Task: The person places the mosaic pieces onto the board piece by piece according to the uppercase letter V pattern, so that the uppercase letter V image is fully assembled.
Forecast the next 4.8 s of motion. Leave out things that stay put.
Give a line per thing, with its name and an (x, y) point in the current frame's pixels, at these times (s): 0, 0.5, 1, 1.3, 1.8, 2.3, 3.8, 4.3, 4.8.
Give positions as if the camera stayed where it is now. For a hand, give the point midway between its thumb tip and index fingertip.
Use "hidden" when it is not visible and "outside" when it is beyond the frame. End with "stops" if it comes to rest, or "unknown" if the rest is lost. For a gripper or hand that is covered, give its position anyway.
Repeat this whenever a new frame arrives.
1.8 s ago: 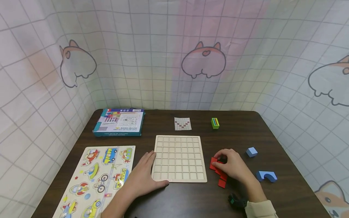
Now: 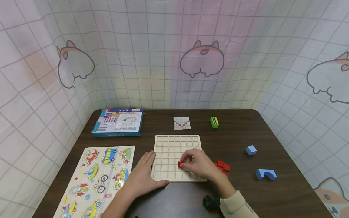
red square mosaic tile: (213, 165) (213, 165) (213, 165) (213, 165) (213, 165) (213, 165) (210, 164) (199, 162) (187, 162)
right hand: (180, 162) (178, 164) (178, 166) (180, 164) (193, 160) (205, 161) (206, 162) (196, 161) (185, 161)

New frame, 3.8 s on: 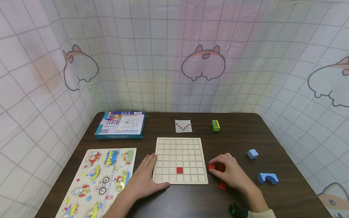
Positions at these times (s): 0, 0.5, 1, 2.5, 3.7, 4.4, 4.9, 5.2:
red square mosaic tile: (212, 167) (200, 165) (189, 165) (173, 164) stops
right hand: (207, 165) (197, 164) (186, 164) (171, 162) (180, 162) (200, 164) (210, 165) (212, 168)

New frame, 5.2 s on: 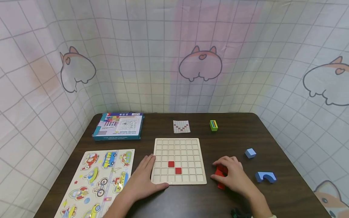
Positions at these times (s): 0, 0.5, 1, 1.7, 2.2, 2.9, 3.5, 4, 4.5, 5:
red square mosaic tile: (220, 167) (220, 166) (219, 167) (209, 163) (196, 162) (173, 157) (167, 157) (165, 156) stops
right hand: (210, 167) (216, 164) (217, 166) (207, 161) (194, 161) (173, 155) (167, 155) (165, 154) (164, 155) (168, 156)

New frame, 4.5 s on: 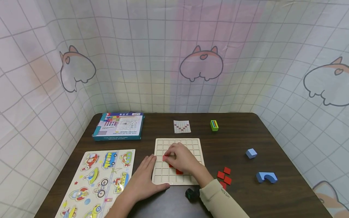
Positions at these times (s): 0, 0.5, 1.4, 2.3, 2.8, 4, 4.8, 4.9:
red square mosaic tile: (221, 175) (221, 175) (221, 175) (221, 175) (221, 175) (200, 170) (178, 162) (175, 162)
right hand: (165, 156) (169, 156) (191, 164) (212, 172) (216, 173) (197, 168) (176, 161) (174, 161)

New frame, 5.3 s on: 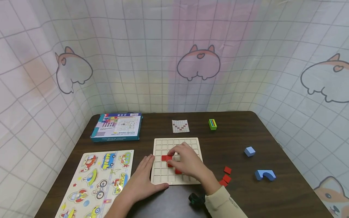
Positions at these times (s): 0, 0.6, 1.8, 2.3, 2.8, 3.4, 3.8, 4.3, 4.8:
red square mosaic tile: (169, 158) (161, 152) (158, 152) stops
right hand: (168, 157) (160, 150) (157, 150) (161, 150) (170, 156) (185, 164) (196, 167) (208, 174) (217, 181)

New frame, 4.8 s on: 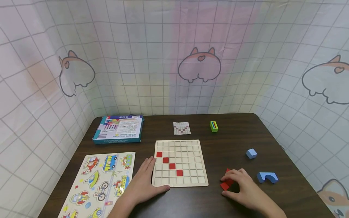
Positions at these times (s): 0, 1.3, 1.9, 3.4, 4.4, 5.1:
red square mosaic tile: (225, 186) (219, 181) (208, 173) (186, 166) stops
right hand: (218, 183) (215, 179) (204, 171) (184, 164) (196, 162) (212, 165)

